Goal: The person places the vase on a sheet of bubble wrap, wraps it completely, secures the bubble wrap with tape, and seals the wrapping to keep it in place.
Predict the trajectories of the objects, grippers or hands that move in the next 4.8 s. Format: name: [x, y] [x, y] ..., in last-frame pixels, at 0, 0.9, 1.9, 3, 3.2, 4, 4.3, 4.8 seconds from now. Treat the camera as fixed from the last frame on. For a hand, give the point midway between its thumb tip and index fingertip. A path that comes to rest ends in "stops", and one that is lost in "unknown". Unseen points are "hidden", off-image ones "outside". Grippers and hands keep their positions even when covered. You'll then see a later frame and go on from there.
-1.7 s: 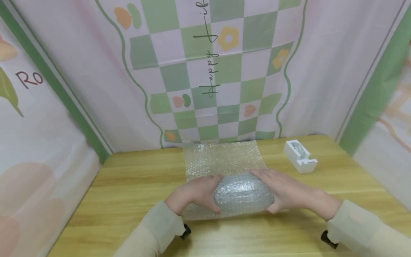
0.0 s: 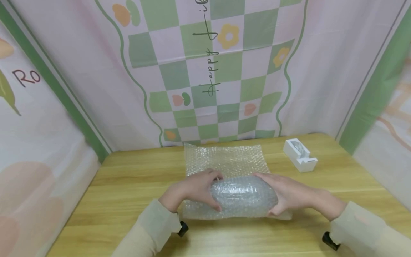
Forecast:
vase in bubble wrap: [241, 197] [241, 191] [241, 190] [241, 191] [242, 191] [241, 192] [239, 190] [238, 188]
left hand: [231, 193] [232, 186] [229, 191] [230, 192] [231, 190] [231, 189] [229, 186] [229, 184]
right hand: [268, 193] [268, 187] [265, 184] [266, 187] [268, 187] [268, 189] [265, 187] [265, 185]

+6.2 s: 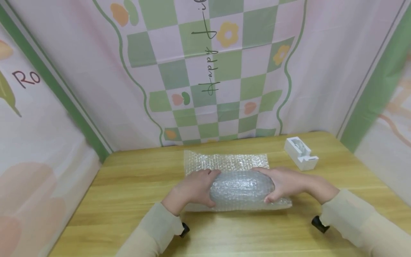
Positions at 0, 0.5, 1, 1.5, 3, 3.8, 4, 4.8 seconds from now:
left hand: [227, 188] [226, 188] [225, 186] [227, 192] [234, 196] [229, 190] stops

